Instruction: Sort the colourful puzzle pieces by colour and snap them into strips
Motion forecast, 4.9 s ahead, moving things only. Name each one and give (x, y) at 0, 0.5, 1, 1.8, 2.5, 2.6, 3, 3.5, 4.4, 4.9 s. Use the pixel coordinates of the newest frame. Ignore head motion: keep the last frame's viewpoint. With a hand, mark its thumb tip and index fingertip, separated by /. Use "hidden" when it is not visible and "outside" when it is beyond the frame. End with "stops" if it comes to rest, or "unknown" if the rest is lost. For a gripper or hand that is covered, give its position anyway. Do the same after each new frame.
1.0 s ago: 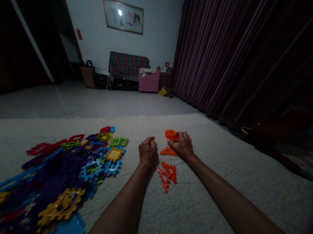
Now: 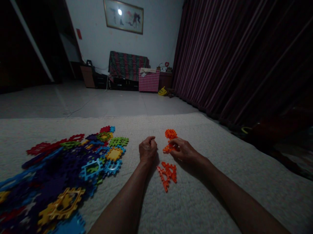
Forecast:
orange triangle puzzle piece: (168, 149) (174, 140) (174, 142) (174, 142) (174, 142) (174, 142) (174, 142) hidden hidden hidden
orange triangle puzzle piece: (171, 171) (171, 171) (171, 171) (186, 156) (180, 158) (181, 159) (180, 158) (175, 143) stops
right hand: (173, 149)/(170, 147) (177, 142)/(175, 138) (175, 150)/(170, 147) (184, 153)/(184, 153) (184, 164)/(179, 159) (183, 162)/(182, 158) (180, 154)/(184, 157) (174, 141)/(176, 141) (166, 170)/(170, 171) (165, 172)/(163, 172)

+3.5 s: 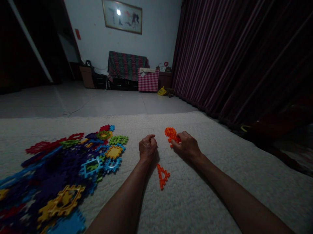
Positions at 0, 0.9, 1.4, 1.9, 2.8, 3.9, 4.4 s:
orange triangle puzzle piece: (163, 176) (163, 176) (161, 175) (175, 158) hidden (176, 140) (176, 140)
left hand: (152, 139)/(156, 136) (151, 138)/(154, 134) (151, 138)/(154, 134) (152, 138)/(155, 135) (152, 139)/(155, 135) (151, 138)/(155, 134) (142, 132)/(145, 128)
right hand: (173, 139)/(176, 139) (166, 167)/(170, 169) (165, 169)/(163, 169) (184, 153)/(181, 153) unknown

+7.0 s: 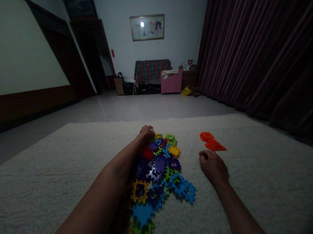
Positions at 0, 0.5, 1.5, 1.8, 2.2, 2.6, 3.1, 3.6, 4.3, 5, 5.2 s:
pile of colourful puzzle pieces: (155, 174) (146, 180) (138, 184) (135, 187) (139, 182) (141, 174) (144, 172) (143, 176) (147, 171) (144, 169) (145, 169)
yellow square puzzle piece: (174, 151) (174, 151) (174, 151) (174, 151) (174, 151) (174, 151) (174, 151) (174, 151) (174, 151) (180, 158) (180, 153)
left hand: (153, 133)/(152, 129) (150, 138)/(149, 140) outside/(112, 196) outside/(111, 206) outside/(118, 202) (127, 216)/(126, 193) (150, 154)/(143, 148) (114, 165)/(116, 160) (121, 193)/(125, 181) (152, 151)/(157, 148) (159, 152)/(163, 151)
right hand: (203, 156)/(200, 155) (202, 155)/(199, 153) (163, 209)/(168, 181) outside/(146, 205) outside/(124, 221) (135, 230)/(134, 195) (150, 162)/(152, 156) (136, 217)/(131, 192) (127, 232)/(118, 203) (176, 160)/(172, 152) (184, 157)/(180, 150)

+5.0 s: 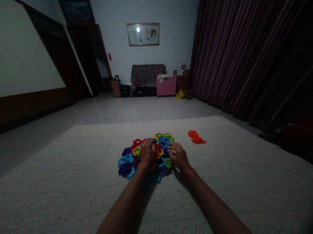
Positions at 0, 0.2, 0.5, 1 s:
yellow square puzzle piece: (172, 149) (173, 146) (174, 145) (183, 145)
left hand: (152, 145)/(156, 142) (157, 145)/(160, 144) (161, 145)/(163, 146) (171, 151)/(174, 150)
right hand: (169, 150)/(166, 145) (175, 149)/(173, 144) (177, 147)/(174, 144) (184, 143)/(185, 136)

